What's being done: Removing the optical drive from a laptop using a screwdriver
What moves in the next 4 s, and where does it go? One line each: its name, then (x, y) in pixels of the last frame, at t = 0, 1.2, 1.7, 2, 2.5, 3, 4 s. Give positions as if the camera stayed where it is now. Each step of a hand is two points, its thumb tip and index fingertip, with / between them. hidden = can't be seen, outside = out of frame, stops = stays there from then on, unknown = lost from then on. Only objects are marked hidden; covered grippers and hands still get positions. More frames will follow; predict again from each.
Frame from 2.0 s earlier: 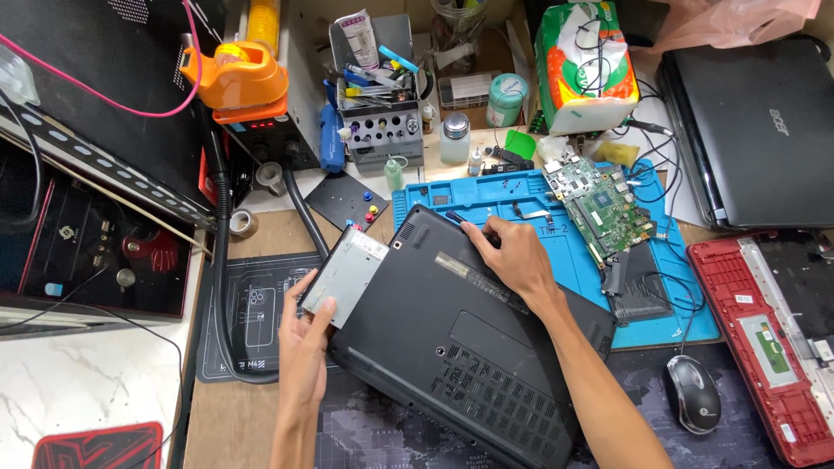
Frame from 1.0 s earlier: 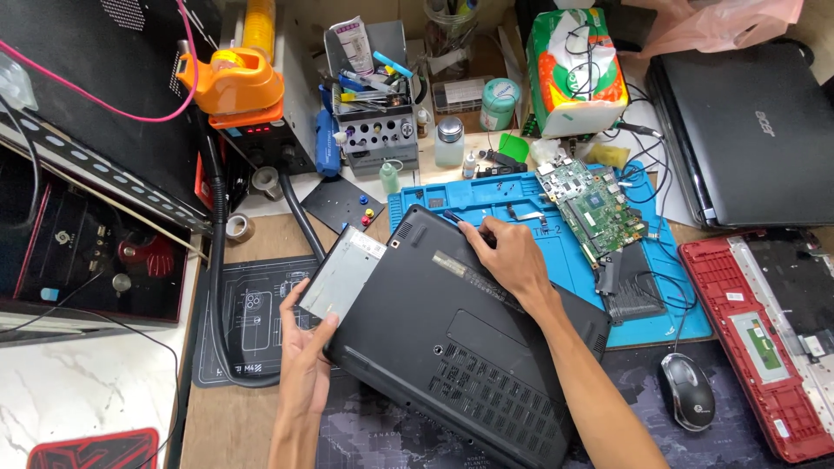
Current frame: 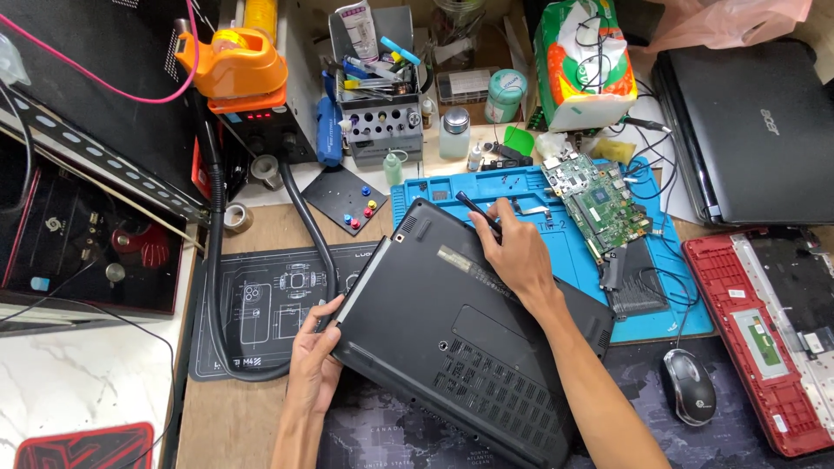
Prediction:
black laptop with vented underside: (469, 332) (468, 333) (470, 334) (471, 335) (471, 340) (485, 345) (485, 339)
dark-handled screwdriver: (487, 219) (490, 217) (489, 217) (487, 220) (484, 224) (497, 247) (573, 253)
thick black hose: (235, 371) (235, 371) (222, 381) (219, 380) (249, 376) stops
left hand: (340, 328)/(341, 302) (342, 300)/(353, 299) (313, 338)/(311, 307) (305, 336)/(306, 313) (378, 284)/(380, 283) (396, 280)/(391, 279) (408, 287)/(402, 266)
right hand: (472, 221)/(489, 226) (476, 214)/(493, 228) (474, 215)/(491, 231) (471, 218)/(489, 231) (472, 222)/(484, 238) (498, 251)/(505, 262) (596, 255)/(589, 250)

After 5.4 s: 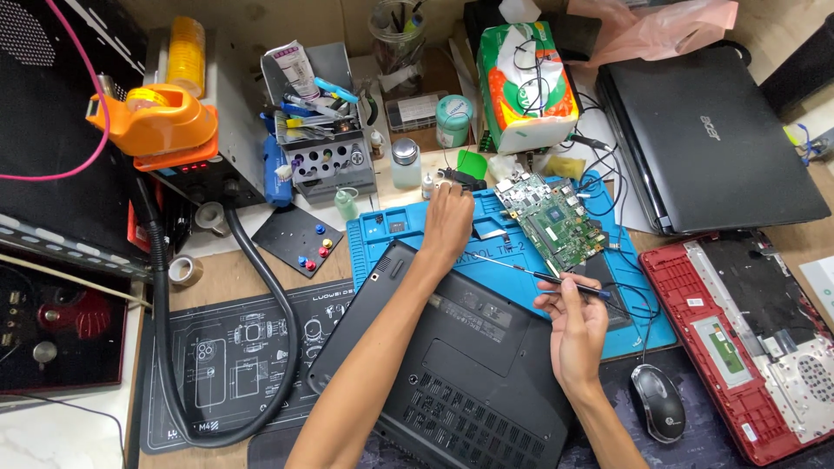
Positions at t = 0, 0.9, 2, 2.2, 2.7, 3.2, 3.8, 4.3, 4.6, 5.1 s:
dark-handled screwdriver: (541, 275) (473, 315) (474, 317) (475, 318) (477, 318) (481, 313) (477, 335) (426, 390) stops
tiny screw: hidden (395, 334) (396, 341) (397, 340) (402, 345) (412, 330) (426, 365) hidden hidden hidden
left hand: (453, 208)/(462, 210) (390, 338)/(391, 331) (389, 342)/(396, 336) (392, 344)/(397, 336) (396, 346)/(401, 336) (391, 344)/(378, 306) (395, 345)/(406, 323) stops
right hand: (569, 283)/(561, 279) (499, 314)/(505, 298) (502, 312)/(507, 300) (503, 311)/(508, 302) (504, 310)/(510, 302) (509, 306)/(515, 294) (484, 334)/(529, 312) (432, 403)/(434, 396) (434, 401)/(433, 392) (425, 414)/(433, 399)

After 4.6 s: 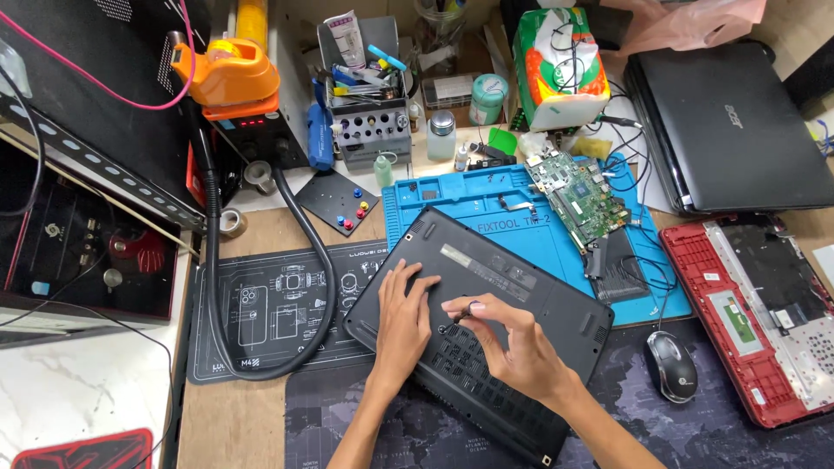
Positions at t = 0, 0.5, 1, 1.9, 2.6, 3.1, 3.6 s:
dark-handled screwdriver: (463, 314) (464, 320) (466, 328) (462, 331) (447, 322) (451, 325) (470, 331)
right hand: (468, 329)/(472, 312) (459, 340)/(472, 319) (451, 349)/(480, 332) (445, 352)/(472, 335) (446, 337)/(451, 319) (440, 347)/(456, 324) (458, 342)/(479, 300)

